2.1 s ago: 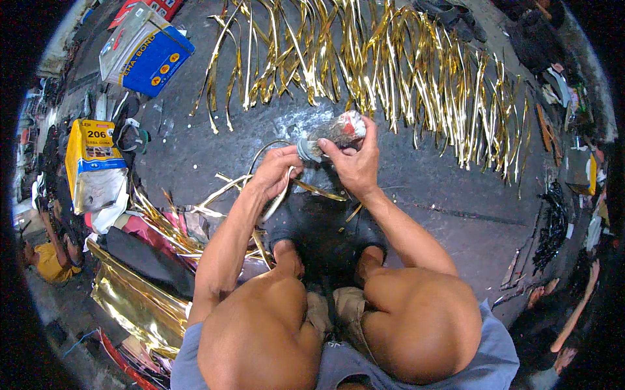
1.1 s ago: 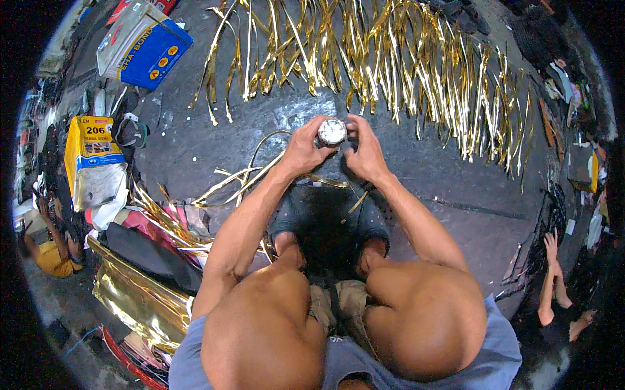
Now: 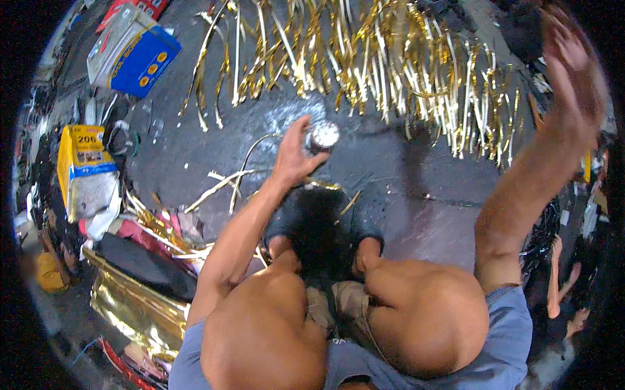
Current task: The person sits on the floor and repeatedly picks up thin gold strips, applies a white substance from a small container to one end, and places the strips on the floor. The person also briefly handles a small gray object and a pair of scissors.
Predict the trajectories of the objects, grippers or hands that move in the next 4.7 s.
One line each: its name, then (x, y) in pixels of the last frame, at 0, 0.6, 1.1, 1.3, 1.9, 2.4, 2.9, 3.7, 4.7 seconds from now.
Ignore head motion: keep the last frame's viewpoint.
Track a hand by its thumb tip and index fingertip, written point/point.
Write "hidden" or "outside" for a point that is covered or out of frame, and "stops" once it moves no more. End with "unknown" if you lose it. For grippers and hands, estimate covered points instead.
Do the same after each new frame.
small glue bottle with white end: (322, 137) (325, 139) (323, 137) (336, 124) (373, 116) (324, 134) stops
thin gold strip: (410, 66) (447, 30) hidden hidden hidden hidden hidden hidden hidden
thin gold strip: (317, 183) (276, 182) (248, 179) (236, 184) (255, 164) (258, 157) (257, 158) outside hidden
left hand: (323, 154)/(308, 123) (320, 189)/(322, 185) (270, 162)/(273, 151) (282, 161)/(288, 147) (308, 146)/(309, 141) (327, 149)/(326, 118) (323, 148)/(323, 126) (310, 148)/(293, 124) (243, 152)/(243, 140)
right hand: (527, 1)/(524, 0) (470, 65)/(469, 63) (326, 152)/(333, 118) (325, 132)/(341, 115) (361, 120)/(384, 105) (325, 147)/(333, 120) (338, 133)/(347, 128) unknown

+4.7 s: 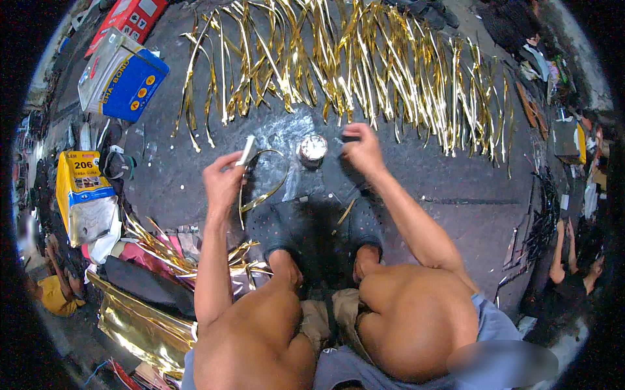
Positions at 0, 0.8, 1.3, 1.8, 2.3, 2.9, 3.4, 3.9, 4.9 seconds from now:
small glue bottle with white end: (311, 150) (333, 134) (317, 139) (320, 139) (313, 142) (297, 142) (282, 204) (294, 145) (301, 148)
thin gold strip: (241, 190) (269, 215) (246, 167) (254, 162) (335, 136) (518, 69) (225, 122) (247, 167) (492, 46)
left hand: (236, 167)/(236, 156) (285, 174)/(292, 158) (298, 153)/(297, 145) (321, 153)/(316, 130) (320, 152)/(314, 135) (311, 153)/(301, 135) (292, 205)/(276, 187) (311, 153)/(298, 137) (283, 196)/(293, 182)
right hand: (353, 143)/(354, 129) (331, 143)/(349, 127) (313, 153)/(327, 127) (331, 144)/(332, 133) (409, 118)/(412, 110) unknown

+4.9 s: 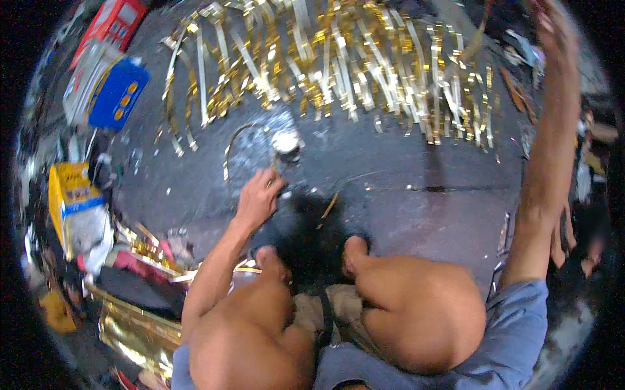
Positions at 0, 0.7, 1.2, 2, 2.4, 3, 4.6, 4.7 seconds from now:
small glue bottle with white end: (286, 145) (286, 145) (286, 145) (335, 135) (317, 128) (306, 137) (318, 134) (318, 134)
thin gold strip: (478, 34) (463, 104) hidden hidden hidden hidden hidden hidden
thin gold strip: (239, 130) (225, 168) (191, 167) (246, 202) (226, 174) (237, 156) (386, 19) (399, 27)
bunch of thin gold strips: (161, 261) (161, 261) (161, 261) hidden hidden hidden (195, 268) (195, 254)
left hand: (273, 194)/(282, 180) (219, 177)/(217, 175) (183, 180)/(181, 169) (276, 176)/(283, 158) (285, 150)/(284, 137) (302, 149)/(299, 126) (178, 235)/(166, 242) (175, 239)/(165, 243)

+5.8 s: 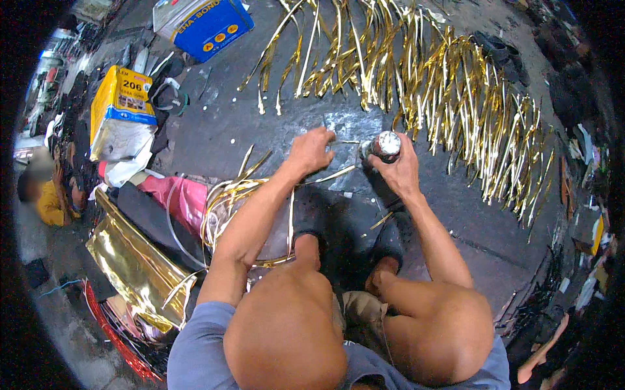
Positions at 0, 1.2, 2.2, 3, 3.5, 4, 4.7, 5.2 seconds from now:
small glue bottle with white end: (383, 147) (425, 154) (381, 152) (382, 152) (384, 151) (385, 152) (393, 143) (405, 144)
thin gold strip: (337, 143) (295, 176) (302, 173) (463, 98) (380, 46) (323, 24) hidden hidden
thin gold strip: hidden hidden hidden hidden hidden (257, 180) (288, 177) (330, 181)
left hand: (329, 152)/(330, 139) (355, 164)/(356, 161) (370, 159)/(382, 136) (370, 157)/(382, 140) (374, 158)/(383, 140) (293, 158)/(287, 146) (343, 155)/(344, 141) (349, 173)/(358, 161)
right hand: (374, 158)/(392, 135) (417, 153)/(433, 149) (384, 152)/(390, 146) (569, 48)/(557, 42) unknown

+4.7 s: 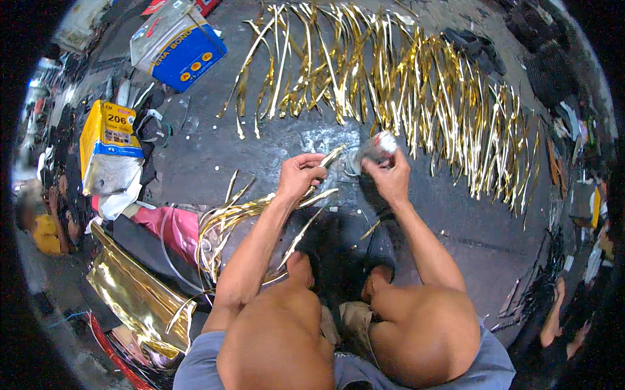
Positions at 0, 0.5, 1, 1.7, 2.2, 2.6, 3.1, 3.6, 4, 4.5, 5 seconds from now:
small glue bottle with white end: (372, 153) (383, 152) (364, 157) (356, 165) (364, 163) (359, 164) (359, 164) (362, 162) (364, 151) (381, 155) (354, 164)
thin gold strip: (273, 198) (314, 198) (276, 196) (282, 191) (474, 148) (386, 96) (282, 61) hidden hidden hidden hidden
thin gold strip: hidden hidden hidden hidden hidden (230, 195) (230, 189) (297, 168) (316, 193) (309, 194) (285, 185)
left hand: (324, 171)/(324, 157) (331, 188)/(340, 175) (340, 171)/(339, 159) (351, 173)/(358, 151) (354, 172)/(365, 151) (272, 176)/(263, 162) (233, 196)/(233, 191) (300, 166)/(305, 155) (331, 184)/(342, 167) (333, 170)/(334, 168) (349, 176)/(357, 150)
right hand: (366, 161)/(379, 148) (374, 162)/(397, 149) (356, 169)/(377, 146) (366, 164)/(374, 155) (581, 172)/(568, 140) unknown

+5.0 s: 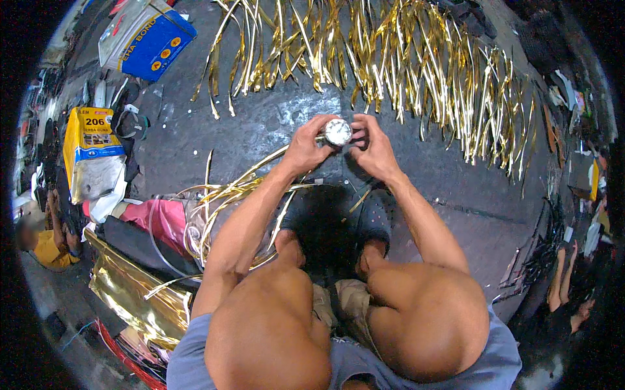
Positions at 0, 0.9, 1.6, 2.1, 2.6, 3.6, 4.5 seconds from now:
small glue bottle with white end: (337, 133) (342, 133) (342, 133) (345, 130) (354, 117) (333, 128) (341, 130)
thin gold strip: (266, 161) hidden (297, 21) hidden hidden hidden hidden
thin gold strip: hidden hidden (281, 173) (291, 145) (296, 170) (263, 155) outside
left hand: (333, 146)/(339, 118) (322, 139)/(322, 114) (281, 179)/(280, 174) (297, 145)/(301, 131) (311, 164)/(320, 147) (343, 142)/(337, 118) (312, 138)/(302, 110)

